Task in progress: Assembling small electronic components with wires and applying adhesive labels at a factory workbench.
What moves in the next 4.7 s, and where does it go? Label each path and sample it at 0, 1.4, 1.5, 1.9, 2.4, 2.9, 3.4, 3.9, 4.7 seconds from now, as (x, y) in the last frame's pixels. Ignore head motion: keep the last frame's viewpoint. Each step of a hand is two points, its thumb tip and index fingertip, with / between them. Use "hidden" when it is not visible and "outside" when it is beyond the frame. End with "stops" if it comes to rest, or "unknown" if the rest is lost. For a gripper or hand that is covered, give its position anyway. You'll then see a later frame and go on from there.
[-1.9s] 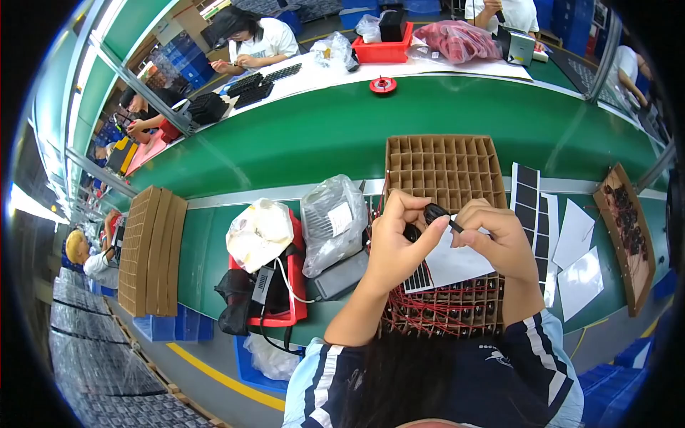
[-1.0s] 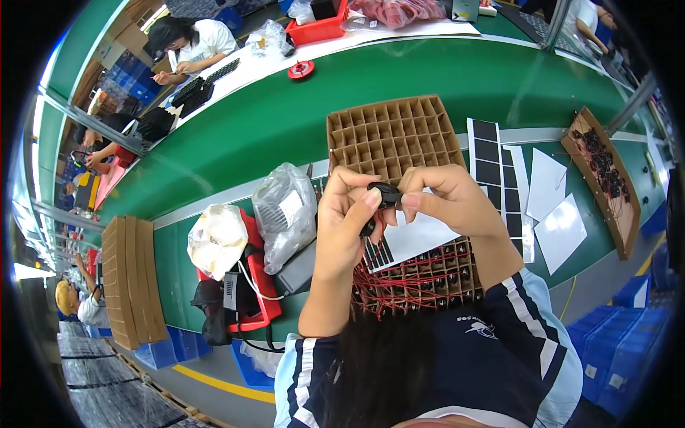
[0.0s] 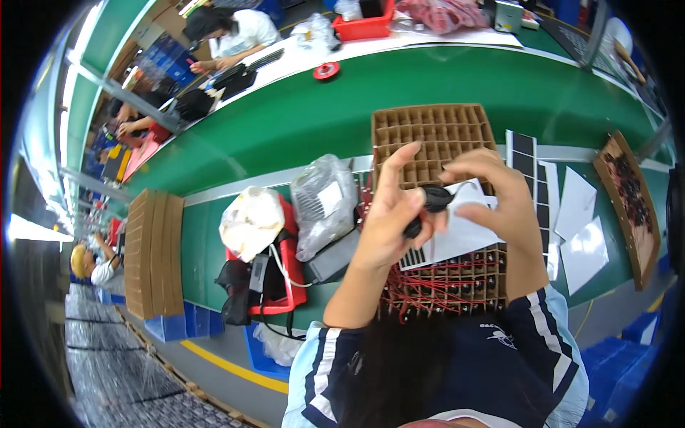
round black speaker with red wire: (433, 198) (421, 179) (425, 182) (427, 185) (431, 185) (429, 188) (429, 189) (431, 188) (440, 191)
thin black adhesive foam strip: (454, 195) (437, 193) (436, 189) (438, 190) (434, 193) (433, 195) (432, 193) (434, 196) (441, 197)
left hand: (419, 188)/(414, 146) (408, 173)/(405, 165) (408, 175)/(414, 169) (406, 174)/(417, 171) (412, 176)/(425, 171) (420, 180)/(421, 176) (407, 173)/(429, 180) (425, 183)/(426, 178) (431, 185)/(437, 184)
right hand: (455, 212)/(453, 172) (446, 205)/(454, 201) (448, 200)/(455, 198) (449, 199)/(454, 200) (445, 198)/(452, 194) (443, 199)/(452, 197) (444, 196)/(453, 196) (446, 194)/(456, 196) (455, 200)/(464, 201)

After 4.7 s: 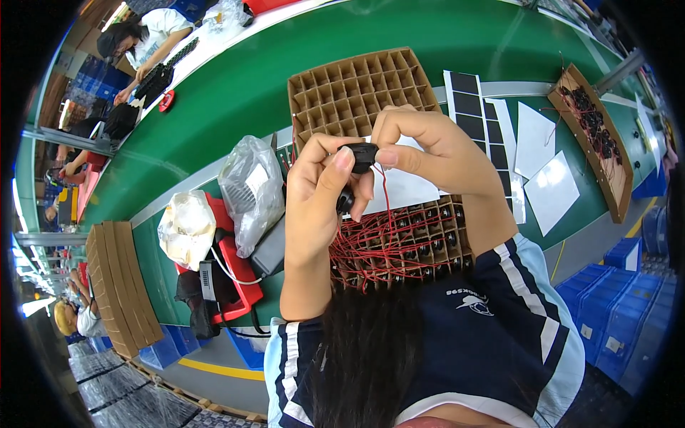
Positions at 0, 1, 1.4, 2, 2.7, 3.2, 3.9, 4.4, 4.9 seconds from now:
round black speaker with red wire: (361, 156) (365, 163) (349, 182) (349, 193) (346, 199) (348, 185) (352, 192) (349, 184) (351, 151)
round black speaker with red wire: (344, 200) (350, 199) hidden hidden hidden hidden hidden (350, 220) (349, 208)
left hand: (346, 152)/(357, 147) (342, 156)/(369, 151) (304, 168)/(338, 132) (322, 155)/(329, 121) (321, 169)/(321, 115) (369, 216)/(335, 128) (378, 202)/(336, 138) (338, 174)/(342, 122) (332, 139)/(350, 106)
right hand: (381, 164)/(396, 162) (382, 167)/(400, 160) (353, 215)/(371, 159) (356, 229)/(336, 117) (353, 236)/(334, 119) (363, 204)/(337, 140) (386, 185)/(358, 123) (369, 201)/(340, 163) (363, 167)/(348, 139)

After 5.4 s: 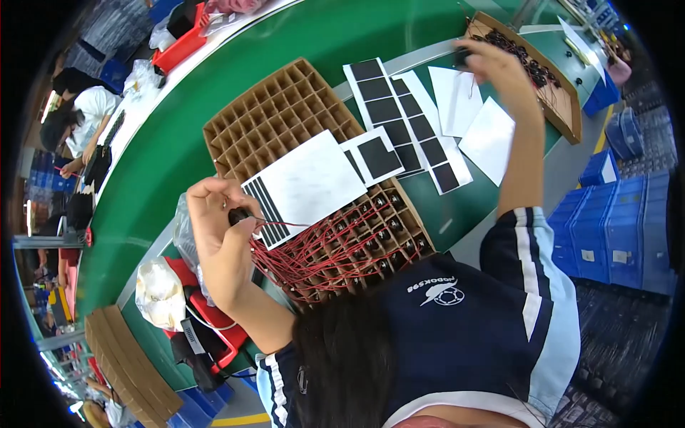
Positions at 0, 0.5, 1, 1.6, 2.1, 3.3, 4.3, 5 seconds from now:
round black speaker with red wire: (239, 218) (252, 244) (260, 228) (294, 191) (286, 189) (308, 195) (248, 188) (257, 191)
small black sticker: hidden hidden (390, 159) (394, 159) (359, 160) (320, 198) hidden hidden
left hand: (252, 221)/(224, 182) (246, 233)/(253, 220) (277, 230)/(261, 212) (301, 197)/(305, 188) (283, 199)/(280, 178) (297, 198)/(310, 172) (242, 182)/(248, 169) (257, 185)/(256, 182)
right hand: (470, 61)/(458, 45) (396, 161)/(391, 142) (395, 160)/(395, 153) (400, 159)/(402, 152) (365, 161)/(362, 156) (327, 197)/(329, 158) (337, 173)/(329, 158) (269, 179)/(272, 174)

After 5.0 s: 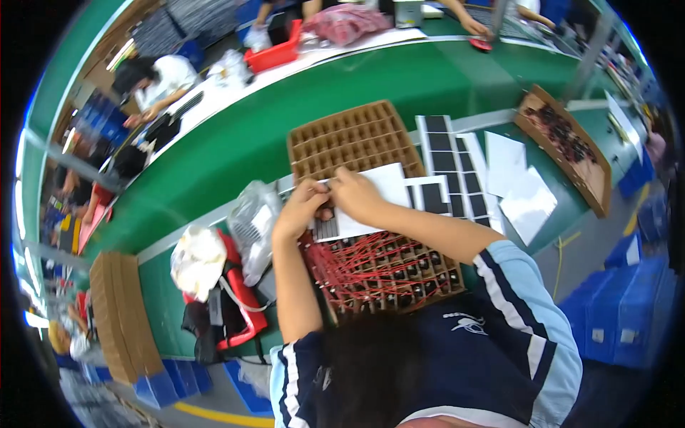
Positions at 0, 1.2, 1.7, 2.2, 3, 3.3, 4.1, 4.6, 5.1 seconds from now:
round black speaker with red wire: (324, 199) (308, 206) (318, 188) (347, 186) (354, 200) (354, 198) (354, 195) (350, 188) (343, 183)
thin black adhesive foam strip: (335, 219) (394, 182) (384, 174) (371, 183) (365, 199) (363, 199) (367, 194) (365, 188) (367, 185)
left hand: (326, 194)/(324, 191) (310, 191)/(311, 189) (317, 199)/(315, 161) (349, 198)/(336, 163) (367, 211)/(334, 186) (366, 209)/(328, 185) (327, 193)/(343, 178) (344, 187)/(333, 177) (331, 184)/(318, 186)
right hand: (336, 192)/(339, 190) (390, 178)/(387, 171) (383, 185)/(361, 137) (378, 188)/(375, 182) (373, 203)/(381, 195) (372, 204)/(378, 195) (375, 194)/(377, 183) (365, 206)/(362, 180) (372, 202)/(376, 195)

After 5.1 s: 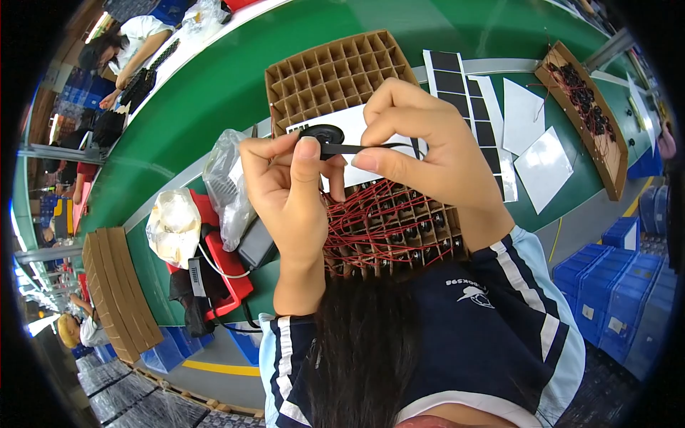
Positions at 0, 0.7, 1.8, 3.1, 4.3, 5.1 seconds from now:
round black speaker with red wire: (321, 140) (334, 146) (334, 149) (328, 152) (326, 174) (350, 201)
thin black adhesive foam strip: (353, 149) (343, 146) (339, 156) (334, 163) hidden hidden
left hand: (303, 143)/(287, 145) (314, 147)/(316, 142) (313, 140)/(320, 137) (297, 141)/(328, 139) (281, 147)/(294, 106) (389, 208)/(343, 133)
right hand: (362, 169)/(368, 157) (356, 151)/(366, 150) (351, 158)/(367, 155) (355, 175)/(370, 152) (334, 206)/(307, 103) (348, 168)/(317, 113)

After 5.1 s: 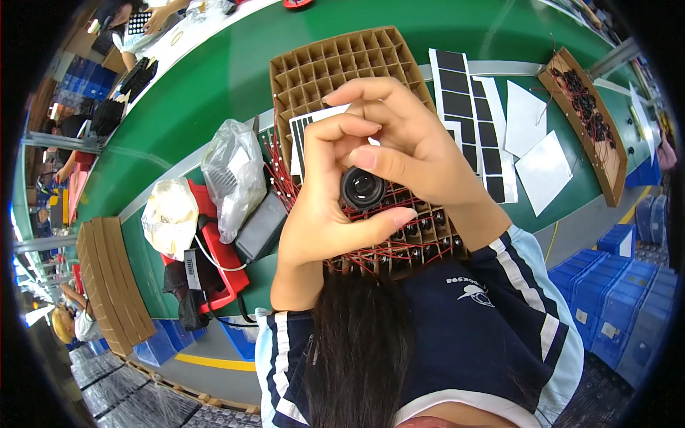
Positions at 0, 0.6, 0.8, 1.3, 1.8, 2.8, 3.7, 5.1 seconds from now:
round black speaker with red wire: (364, 186) (273, 174) (236, 183) (245, 183) (291, 175) hidden hidden hidden
left hand: (401, 196)/(360, 119) (303, 168)/(299, 161) (209, 162)/(229, 150) (224, 167)/(236, 156) (315, 155)/(297, 147) (341, 173)/(339, 149) (317, 169)/(314, 146) (229, 244)/(227, 226)
right hand: (365, 152)/(335, 97) (367, 138)/(327, 116) (353, 243)/(321, 208) (359, 272)/(355, 266) (438, 275)/(432, 272) (613, 155)/(617, 162) (476, 86)/(479, 85) (500, 110)/(500, 108)

